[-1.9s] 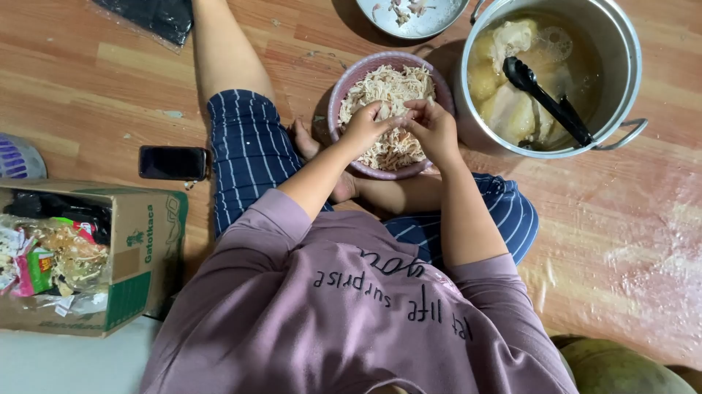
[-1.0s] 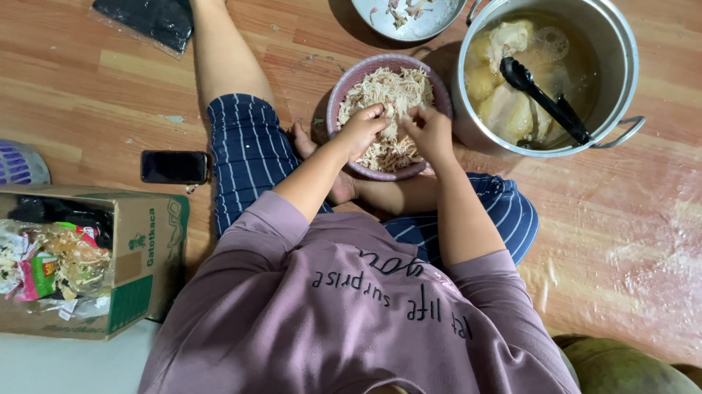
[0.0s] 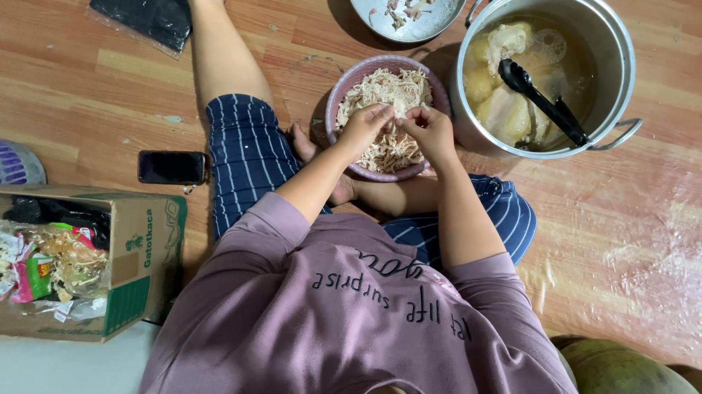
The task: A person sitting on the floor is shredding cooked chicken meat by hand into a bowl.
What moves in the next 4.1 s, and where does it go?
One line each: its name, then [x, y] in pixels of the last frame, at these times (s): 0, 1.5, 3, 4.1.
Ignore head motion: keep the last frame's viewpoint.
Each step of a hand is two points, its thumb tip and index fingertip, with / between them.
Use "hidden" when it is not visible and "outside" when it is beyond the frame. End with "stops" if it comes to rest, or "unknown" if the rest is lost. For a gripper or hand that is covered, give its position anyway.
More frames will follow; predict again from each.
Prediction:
right hand: [396, 124]/[404, 120] [416, 111]/[415, 109] [407, 119]/[407, 112] [413, 115]/[410, 118]

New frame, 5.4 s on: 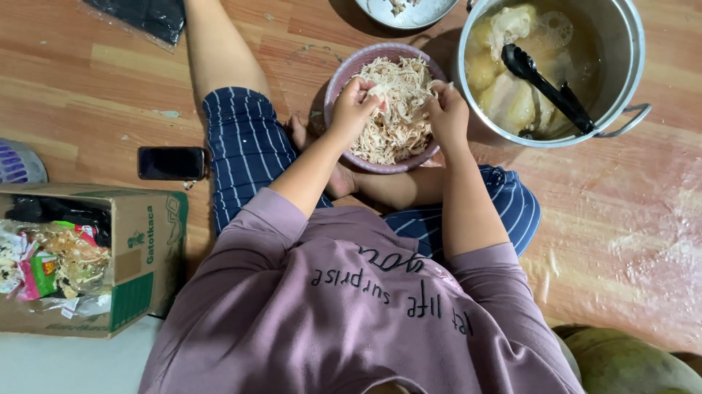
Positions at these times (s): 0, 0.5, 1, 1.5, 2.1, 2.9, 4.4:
small piece of chicken meat: [384, 96] [394, 107] [401, 102] [399, 104] [402, 106] [378, 118] [389, 96]
left hand: [379, 98]/[371, 88] [397, 108]/[389, 97] [395, 96]/[393, 98] [396, 103]/[388, 100] [400, 107]/[396, 104] [380, 123]/[377, 119] [388, 105]/[389, 87]
right hand: [427, 100]/[427, 93] [395, 115]/[401, 110] [429, 100]/[426, 100] [420, 108]/[414, 107] [408, 112]/[408, 112] [429, 99]/[426, 89] [415, 94]/[423, 83]

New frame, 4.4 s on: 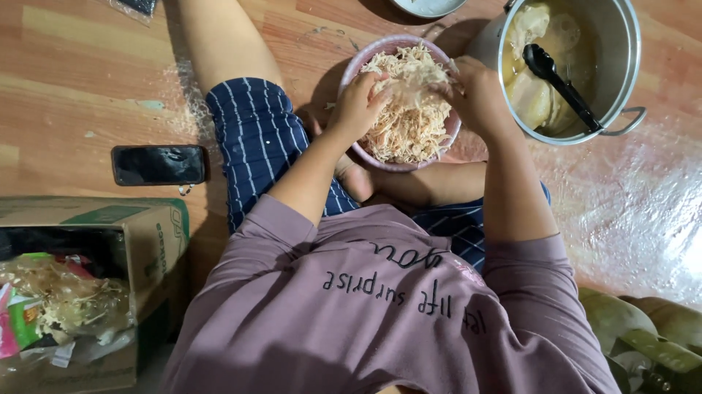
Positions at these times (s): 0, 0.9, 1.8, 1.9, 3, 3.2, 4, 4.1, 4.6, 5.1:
black plastic tongs: [560, 86] [560, 86] [560, 86] [560, 86] [618, 53] [592, 30] [635, 76] [636, 82] [599, 124] [594, 133]
large piece of boiled chicken: [528, 27] [528, 27] [528, 27] [528, 27] [528, 27] [528, 27] [617, 26] [632, 24] [600, 76] [606, 89]
small piece of chicken meat: [393, 88] [380, 82] hidden hidden hidden hidden hidden hidden hidden hidden
left hand: [384, 94]/[386, 75] [383, 93]/[385, 87] [398, 96]/[396, 81] [399, 100]/[396, 81] [397, 103]/[400, 83] [397, 102]/[399, 84] [406, 106]/[402, 94] [407, 107]/[402, 97] [416, 115]/[403, 112] [417, 120]/[410, 117]
right hand: [432, 92]/[441, 81] [437, 100]/[441, 91] [427, 118]/[433, 107] [437, 119]/[444, 103] [609, 80]/[643, 35] [615, 37]/[615, 7] [621, 105]/[662, 83] [625, 112]/[663, 100] [582, 150]/[610, 147] [584, 156]/[605, 156]

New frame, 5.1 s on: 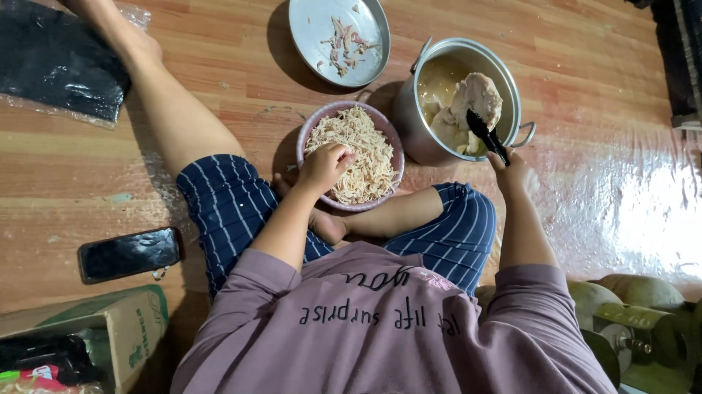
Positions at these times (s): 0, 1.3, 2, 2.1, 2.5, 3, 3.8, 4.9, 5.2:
black plastic tongs: [487, 136] [486, 137] [477, 119] [442, 131] [378, 171] [472, 124] [437, 120] stops
large piece of boiled chicken: [477, 102] [477, 102] [473, 80] [430, 93] [349, 139] [342, 142] [360, 143] [353, 145] [353, 142]
left hand: [353, 159]/[346, 158] [350, 159]/[346, 159] [343, 144]/[339, 139] [340, 142]/[331, 135] [343, 159]/[329, 141] [352, 162]/[317, 139] [363, 174]/[339, 139] [367, 180]/[333, 144] [356, 178]/[333, 144]
right hand: [489, 154]/[504, 151] [482, 155]/[501, 149] [483, 143]/[481, 153] [452, 153]/[454, 165] [398, 182]/[406, 180] [469, 141]/[505, 146] [355, 160]/[375, 133] [356, 155]/[362, 150] [352, 167]/[363, 149]

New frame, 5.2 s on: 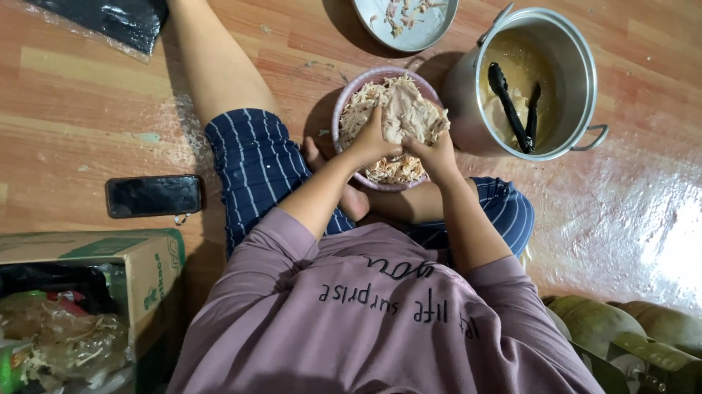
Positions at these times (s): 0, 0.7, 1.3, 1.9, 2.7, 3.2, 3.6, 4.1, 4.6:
large piece of boiled chicken: [411, 114] [408, 117] [401, 127] [399, 125] [401, 126] [391, 118] [371, 110] [364, 102] [367, 101]
left hand: [404, 154]/[387, 110] [397, 149]/[380, 100] [396, 156]/[384, 118] [398, 142]/[373, 113] [385, 133]/[386, 119] [374, 117]/[357, 103] [369, 115]/[346, 105] [373, 106]/[355, 104] [380, 115]/[362, 114]
right hand: [404, 141]/[419, 123] [417, 143]/[421, 129] [403, 149]/[417, 110] [404, 143]/[413, 111] [399, 133]/[403, 104] [424, 127]/[441, 107] [435, 125]/[448, 115] [423, 119]/[438, 106] [389, 128]/[394, 116]

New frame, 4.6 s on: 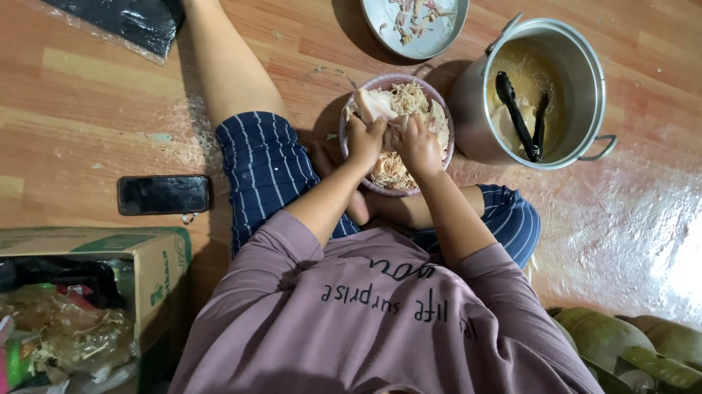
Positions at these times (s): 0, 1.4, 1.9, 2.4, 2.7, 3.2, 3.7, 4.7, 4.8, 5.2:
large piece of boiled chicken: [375, 107] [372, 111] [380, 112] [381, 114] [383, 112] [375, 112] [371, 107] [394, 107] stops
left hand: [387, 121]/[369, 120] [374, 108]/[358, 107] [389, 118]/[368, 116] [385, 133]/[368, 110] [389, 128]/[364, 111] [383, 121]/[361, 113] [376, 106]/[356, 103] [390, 125]/[384, 107] [382, 129]/[380, 110] [389, 123]/[384, 102]
right hand: [395, 134]/[401, 122] [400, 153]/[409, 151] [397, 142]/[406, 132] [399, 141]/[399, 137] [395, 140]/[401, 141] [403, 139]/[394, 136] [434, 123]/[425, 110] [401, 136]/[404, 117] [399, 136]/[402, 126] [406, 135]/[409, 126]

